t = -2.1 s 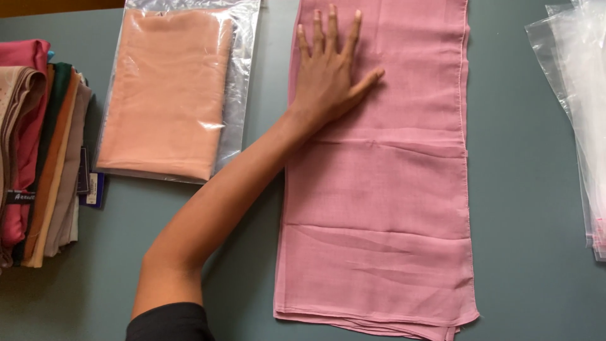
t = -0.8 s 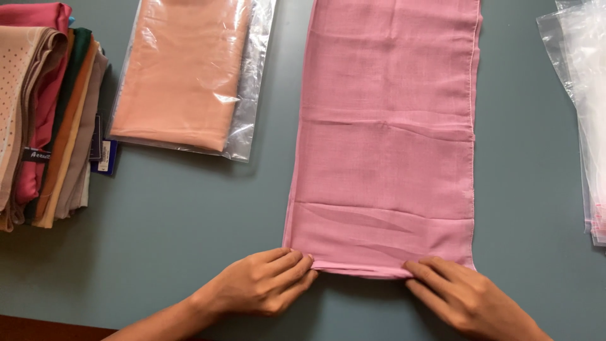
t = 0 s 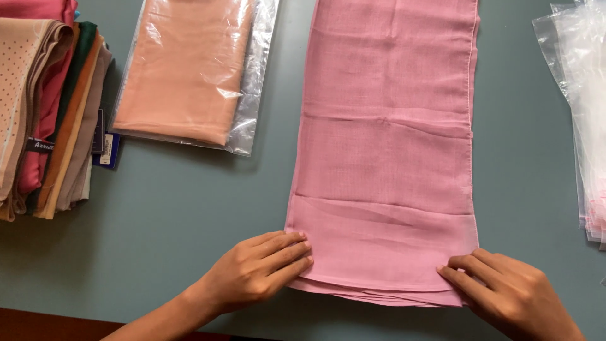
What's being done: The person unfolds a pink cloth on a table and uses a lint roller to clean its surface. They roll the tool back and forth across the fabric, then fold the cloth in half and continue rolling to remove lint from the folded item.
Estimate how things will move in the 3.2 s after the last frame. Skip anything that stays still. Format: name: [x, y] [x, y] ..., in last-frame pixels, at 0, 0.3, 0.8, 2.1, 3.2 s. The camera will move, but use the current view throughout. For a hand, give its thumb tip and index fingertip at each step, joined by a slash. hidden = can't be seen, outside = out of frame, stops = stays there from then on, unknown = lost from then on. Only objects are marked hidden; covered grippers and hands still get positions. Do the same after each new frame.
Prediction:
pink cloth: [386, 131] [386, 136] [378, 211] [383, 129] [383, 124]
right hand: [459, 272]/[447, 272] [470, 290]/[467, 291] outside/[494, 338] [469, 81]/[463, 69] [437, 98]/[454, 48]

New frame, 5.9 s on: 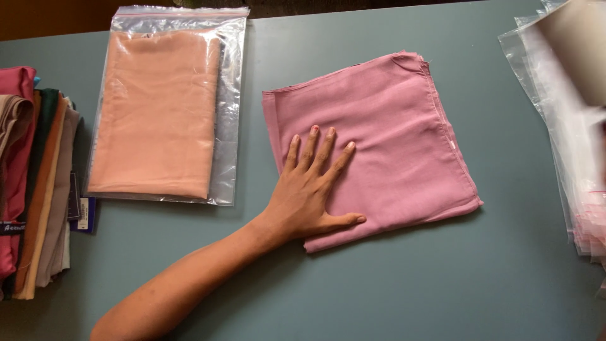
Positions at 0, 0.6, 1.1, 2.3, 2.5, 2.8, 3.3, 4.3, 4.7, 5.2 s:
white lint roller: [574, 55] [472, 173] [461, 213] [410, 259] [401, 221] [389, 221] [361, 253] [376, 226] [373, 249] [373, 234]
left hand: [363, 222]/[353, 145] [353, 245]/[356, 147] [354, 244]/[357, 146] [343, 195]/[351, 166] [340, 187]/[351, 166] [325, 173]/[343, 163] [315, 157]/[334, 148] [323, 166]/[317, 170] [236, 305]/[228, 311] unknown
right hand: [589, 129]/[569, 119] [502, 216]/[495, 197] [506, 240]/[493, 224] [438, 240]/[437, 233] [443, 214]/[436, 211] [434, 219]/[428, 213] [396, 250]/[400, 239] [414, 239]/[417, 229] [409, 246]/[413, 236] [410, 238]/[412, 229]

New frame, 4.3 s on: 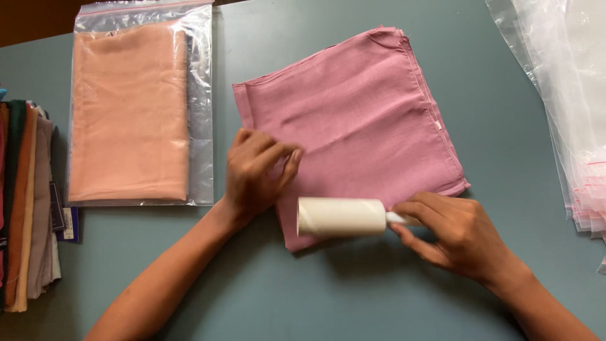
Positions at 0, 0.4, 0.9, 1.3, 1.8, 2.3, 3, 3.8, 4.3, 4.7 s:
white lint roller: [356, 217] [354, 241] [353, 225] [365, 259] [393, 211] [416, 153] [387, 111] [402, 56] [423, 20] [321, 96]
left hand: [295, 158]/[290, 163] [239, 297]/[231, 304] unknown
right hand: [395, 228]/[397, 217] [390, 235]/[394, 225] [391, 227]/[392, 217] [394, 244]/[395, 231] [430, 223]/[427, 210] [459, 183]/[453, 160] [441, 91]/[454, 100] [439, 70]/[448, 49] [453, 43]/[461, 32] [350, 90]/[351, 79]

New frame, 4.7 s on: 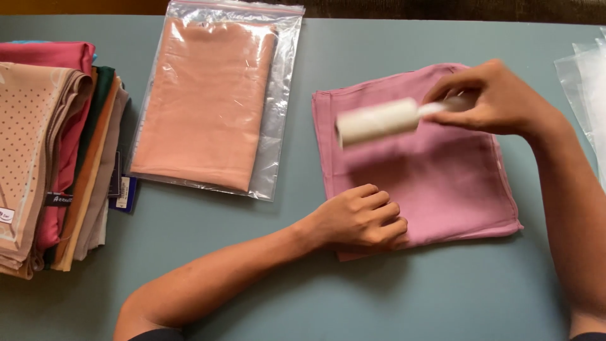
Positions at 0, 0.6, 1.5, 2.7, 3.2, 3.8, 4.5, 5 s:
white lint roller: [396, 118] [372, 60] [390, 213] [531, 227] [492, 160] [498, 83] [387, 65] [428, 83]
left hand: [411, 231]/[387, 225] [412, 234]/[397, 218] [326, 124]/[336, 124] [389, 247]/[412, 165] [386, 251]/[409, 166] [385, 250]/[407, 166] [398, 245]/[418, 201] [398, 244]/[419, 194]
right hand: [427, 118]/[429, 108] [399, 75]/[404, 66] [429, 241]/[429, 229] [549, 280]/[554, 255] [540, 187]/[540, 170] [531, 105]/[537, 103] [413, 77]/[429, 79] [466, 85]/[470, 78]

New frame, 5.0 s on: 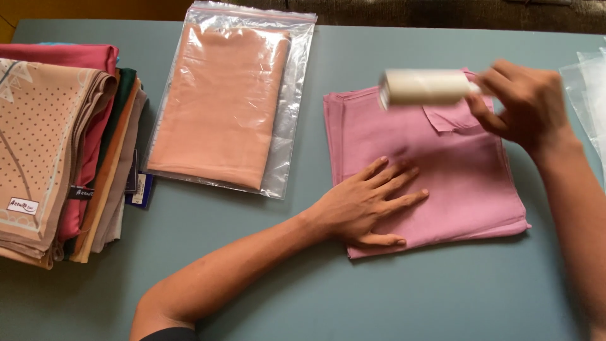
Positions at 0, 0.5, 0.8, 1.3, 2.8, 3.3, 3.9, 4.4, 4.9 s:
white lint roller: [436, 88] [529, 105] [536, 67] [476, 112] [499, 112] [429, 177] [428, 272] [509, 244] [548, 153]
left hand: [406, 243]/[427, 195] [405, 243]/[427, 195] [406, 245]/[427, 195] [405, 250]/[432, 197] [406, 251]/[431, 198] [342, 152]/[350, 139] [384, 174]/[390, 146] [400, 226]/[407, 151] [398, 228]/[405, 154]
right hand: [472, 90]/[476, 83] [568, 120]/[573, 110] [569, 93]/[578, 96] [511, 124]/[532, 128] [533, 119]/[548, 114] [456, 199]/[466, 180] [450, 288]/[447, 278] [531, 289]/[529, 264] [566, 198]/[575, 185]

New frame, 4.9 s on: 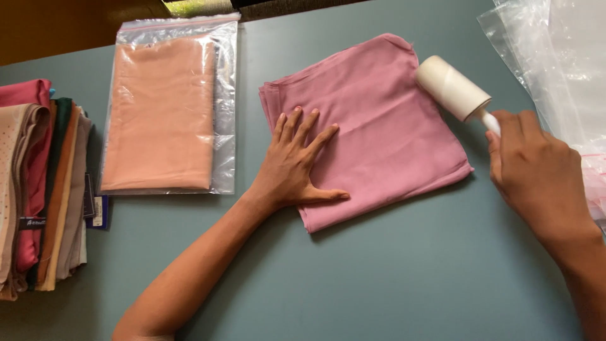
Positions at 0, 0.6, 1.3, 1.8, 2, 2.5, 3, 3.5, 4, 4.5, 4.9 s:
pink cloth: [362, 134] [362, 134] [362, 134] [362, 125] [361, 130] [365, 207] [368, 197] stops
white lint roller: [462, 97] [418, 66] [419, 44] hidden hidden hidden [577, 27] stops
left hand: [345, 198]/[336, 126] [344, 199]/[336, 128] [345, 196]/[337, 130] [369, 218]/[383, 176] [365, 223]/[382, 184] [322, 239]/[318, 196] [294, 162]/[278, 163] [286, 150]/[293, 148] [301, 164]/[309, 155] [303, 166]/[307, 150] [304, 166]/[304, 149]
right hand: [494, 137]/[500, 123] [470, 90]/[471, 77] [461, 71]/[463, 56] unknown

